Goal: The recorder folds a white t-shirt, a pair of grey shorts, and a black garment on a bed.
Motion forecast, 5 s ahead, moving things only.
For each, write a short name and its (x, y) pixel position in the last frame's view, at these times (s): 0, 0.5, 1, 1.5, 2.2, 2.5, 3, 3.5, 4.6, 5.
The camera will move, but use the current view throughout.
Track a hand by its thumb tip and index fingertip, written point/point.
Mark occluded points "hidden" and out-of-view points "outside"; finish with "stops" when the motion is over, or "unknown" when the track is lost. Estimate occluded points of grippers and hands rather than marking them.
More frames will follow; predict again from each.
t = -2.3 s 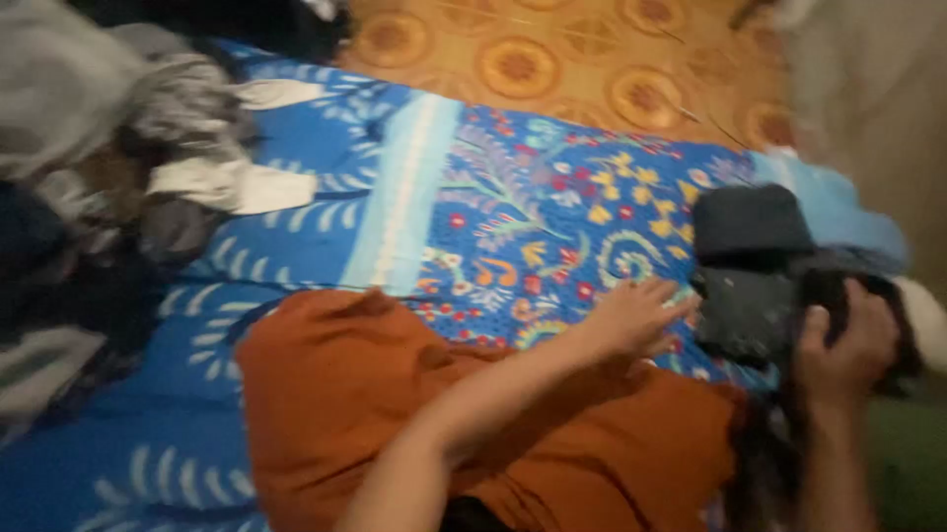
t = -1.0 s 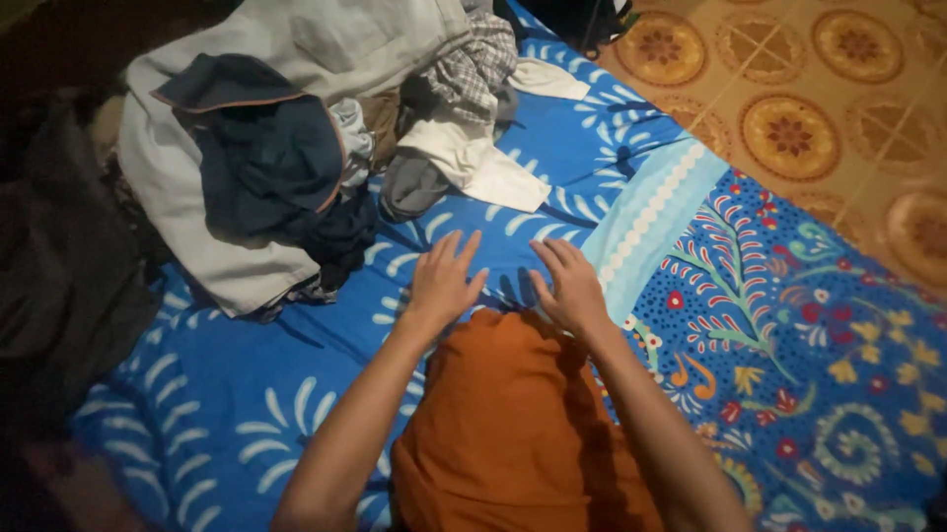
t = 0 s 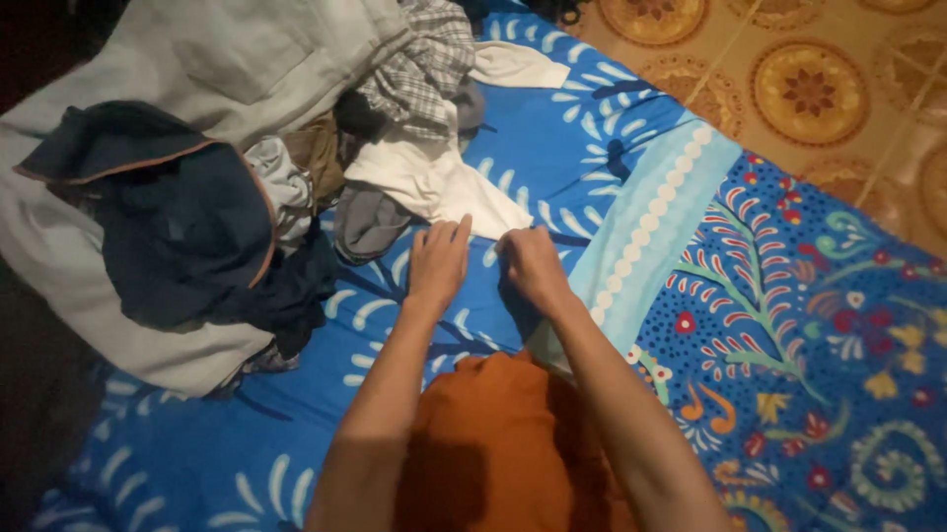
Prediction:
white button-up shirt: (441, 185) (430, 181) (500, 241) (581, 287) (677, 322) (741, 418) (802, 456) (836, 472) (853, 438) (835, 454)
crumpled black garment: (358, 115) (358, 115) (358, 115) (423, 161) (500, 207) (603, 302) (746, 380) (698, 319) (490, 251) (403, 294)
grey garment: (370, 222) (370, 222) (427, 294) (478, 310) (542, 330) (603, 385) (634, 408) (659, 426) (618, 283) (380, 141)
plaid garment: (419, 71) (419, 71) (419, 71) (466, 73) (524, 95) (532, 169) (490, 162) stops
left hand: (466, 249)/(468, 218) (462, 220)/(461, 222) (621, 338)/(615, 327) (647, 366)/(671, 349) (672, 409)/(690, 388) outside (668, 447)/(728, 416) (606, 317)/(636, 283) (589, 257)/(582, 260) (470, 235)/(458, 229)
right hand: (514, 254)/(504, 251) (570, 328)/(562, 307) (623, 361)/(648, 311) (806, 437)/(799, 404) (845, 435)/(886, 412) (727, 443)/(727, 390) outside (778, 506)/(808, 457) outside/(937, 520) (874, 514)/(908, 503)

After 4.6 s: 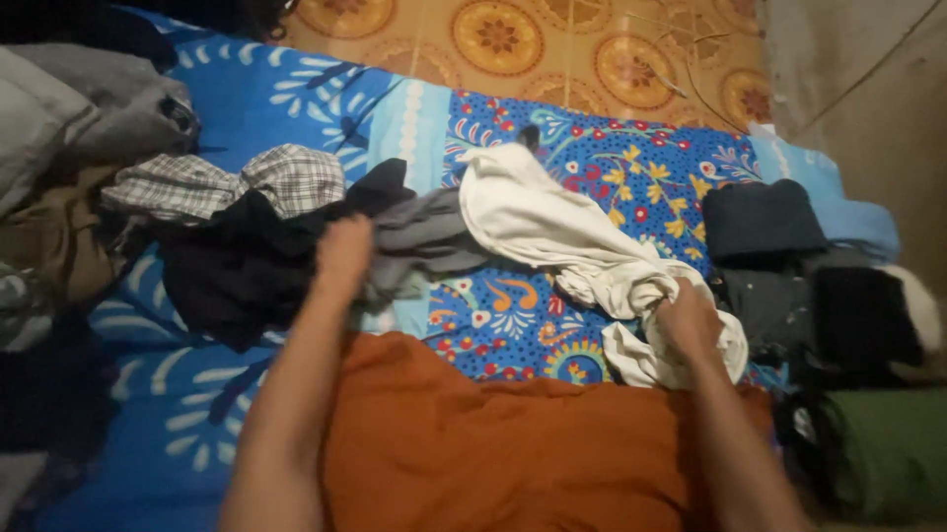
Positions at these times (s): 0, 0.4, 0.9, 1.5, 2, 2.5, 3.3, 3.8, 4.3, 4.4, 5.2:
white button-up shirt: (592, 254) (595, 274) (601, 286) (584, 359) (477, 300) (465, 300) (523, 230) (676, 110) (551, 263) (541, 279) (519, 277)
crumpled black garment: (252, 266) (70, 333) (192, 333) stops
grey garment: (422, 239) (67, 217) (200, 300) stops
left hand: (358, 228)/(356, 233) (127, 251)/(122, 253) (212, 263)/(191, 224) (537, 345)/(538, 334) (260, 219)/(252, 214) (452, 323)/(455, 280) (512, 199)/(507, 181) (573, 68)/(591, 55) (372, 340)/(380, 329) (364, 367)/(364, 356) (403, 246)/(384, 251)
right hand: (662, 298)/(672, 278) (643, 299)/(659, 279) (608, 286)/(617, 291) (617, 348)/(611, 343) (642, 342)/(652, 318) (632, 338)/(636, 298) (677, 212)/(625, 222) (875, 130)/(835, 117) (657, 366)/(680, 381) (652, 380)/(684, 402) (636, 269)/(646, 281)

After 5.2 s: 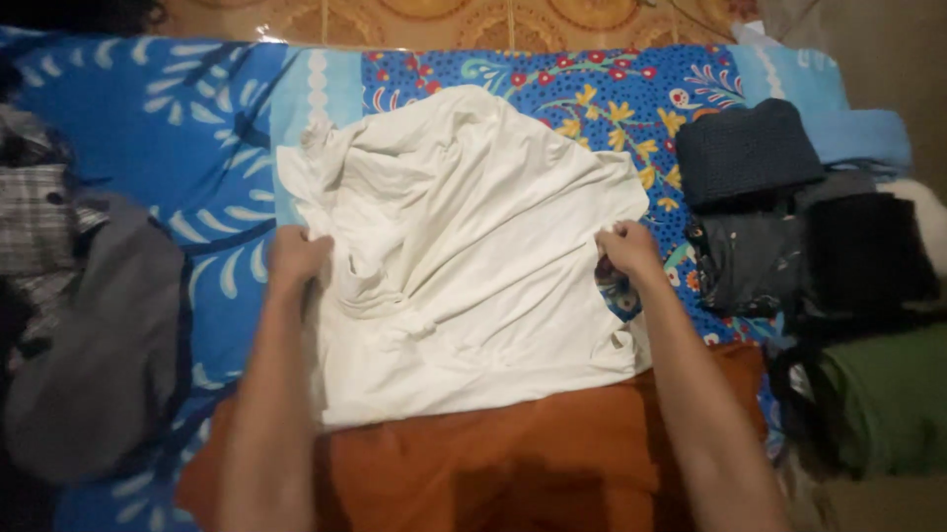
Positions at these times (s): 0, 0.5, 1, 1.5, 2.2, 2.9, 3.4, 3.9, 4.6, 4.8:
white button-up shirt: (466, 259) (442, 212) (429, 210) (433, 204) (415, 264) (409, 233) (392, 234) (404, 228) (423, 236) (430, 231)
left hand: (331, 242)/(313, 249) (195, 179)/(179, 162) (293, 223)/(294, 210) (338, 332)/(345, 308) (244, 459)/(271, 421) (298, 280)/(284, 273) (180, 259)/(155, 249) (341, 357)/(329, 353) (303, 227)/(276, 193) (337, 194)/(259, 161)
right hand: (596, 233)/(609, 244) (631, 140)/(641, 135) (590, 218)/(605, 222) (612, 318)/(607, 296) (670, 294)/(655, 283) (564, 264)/(572, 272) (561, 272)/(570, 284) (563, 278)/(570, 283) (567, 203)/(584, 205) (557, 200)/(576, 189)

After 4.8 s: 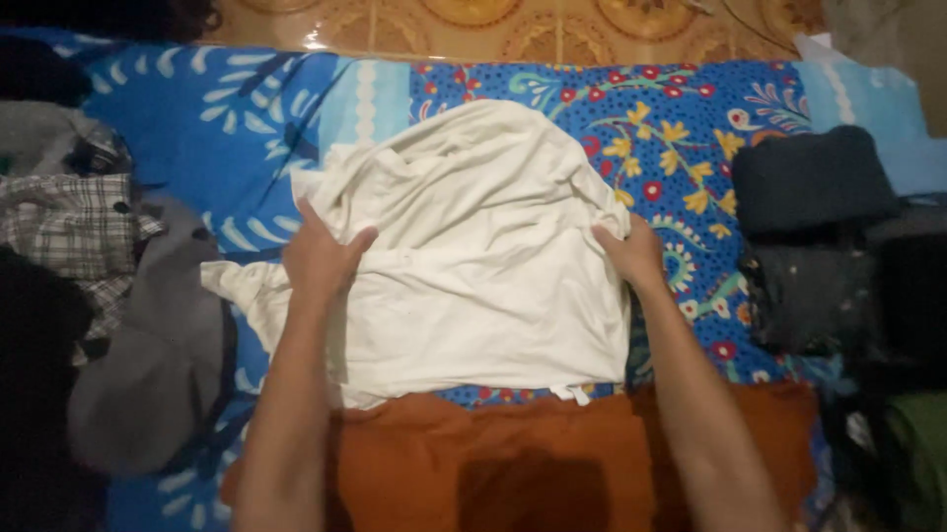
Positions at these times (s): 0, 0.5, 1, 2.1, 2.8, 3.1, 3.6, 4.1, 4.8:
white button-up shirt: (462, 263) (484, 218) (498, 178) (493, 232) (477, 263) (490, 242) (479, 249) (472, 249) (480, 226)
left hand: (369, 228)/(295, 197) (345, 130)/(331, 125) (406, 161)/(377, 122) (342, 388)/(326, 371) (309, 329)/(302, 323) (336, 330)/(307, 323) (344, 381)/(338, 382) (316, 331)/(314, 315) (285, 206)/(280, 187)
right hand: (593, 230)/(614, 217) (647, 178)/(656, 173) (631, 209)/(670, 182) (650, 340)/(645, 337) (426, 408)/(403, 393) (377, 371)/(366, 355) (413, 400)/(416, 393) (382, 424)/(376, 412) (480, 226)/(480, 218)

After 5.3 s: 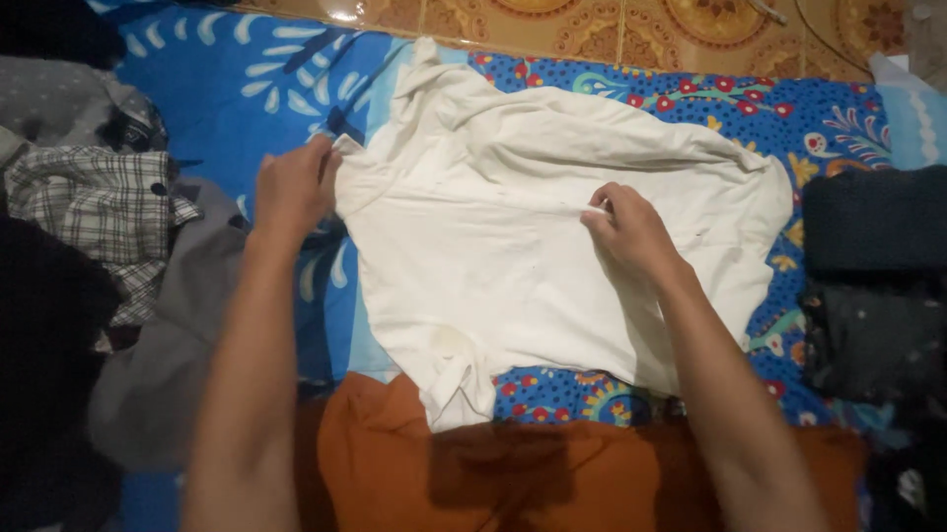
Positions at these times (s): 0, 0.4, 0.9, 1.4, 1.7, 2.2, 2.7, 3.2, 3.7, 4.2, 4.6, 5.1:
white button-up shirt: (547, 229) (549, 241) (555, 263) (563, 262) (563, 243) (556, 238) (558, 240) (561, 244) (567, 268) (560, 277) (557, 278) (567, 276)
left hand: (340, 158)/(330, 159) (379, 245)/(374, 214) (413, 426)/(406, 404) (395, 369)/(396, 354) (407, 269)/(390, 250) (399, 316)/(390, 315) (397, 328)/(385, 315) (403, 338)/(407, 326) (358, 378)/(381, 362) (389, 354)/(399, 334) (383, 271)/(370, 258) (384, 257)/(360, 254)
right hand: (586, 218)/(597, 207) (536, 306)/(533, 295) (497, 416)/(487, 402) (487, 424)/(480, 396) (511, 333)/(522, 305) (520, 314)/(539, 284) (519, 331)/(541, 292) (707, 411)/(702, 378) (733, 423)/(726, 407) (746, 329)/(744, 319) (744, 298)/(753, 284) (784, 266)/(791, 251)

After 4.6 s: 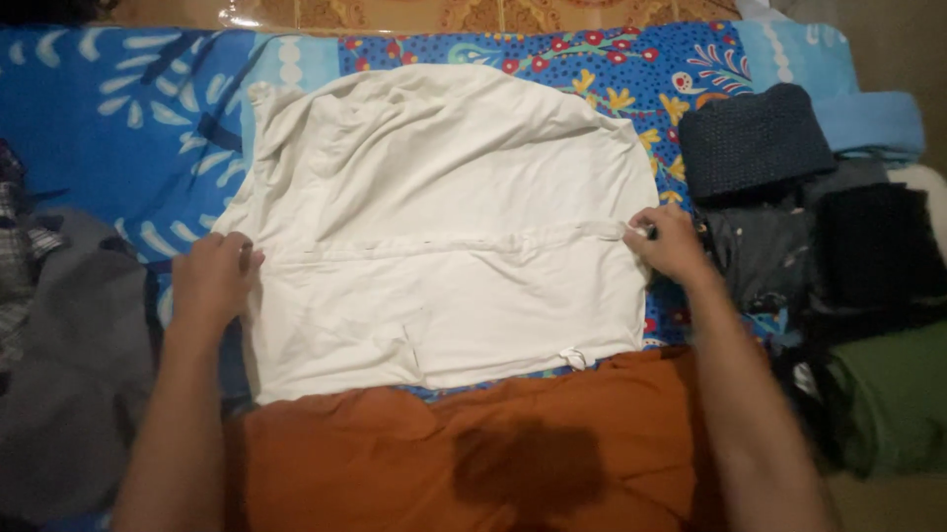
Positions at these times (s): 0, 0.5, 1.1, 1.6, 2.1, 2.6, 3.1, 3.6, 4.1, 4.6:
white button-up shirt: (444, 241) (452, 237) (442, 202) (434, 211) (426, 217) (432, 222) (427, 227) (443, 237) (438, 228) (444, 199)
left hand: (259, 256)/(242, 243) (257, 240)/(232, 241) (293, 101)/(261, 77) (157, 196)/(145, 185) (218, 227)/(210, 207) (239, 223)/(228, 209) (233, 221)/(230, 207) (264, 208)/(245, 189) (387, 114)/(391, 106) (371, 70)/(367, 39)
right hand: (628, 238)/(635, 224) (658, 202)/(662, 187) (574, 99)/(574, 74) (640, 110)/(651, 111) (506, 120)/(502, 101) (472, 78)/(471, 63) (609, 114)/(595, 128) (584, 157)/(605, 180) (609, 126)/(610, 134) (591, 90)/(591, 107)

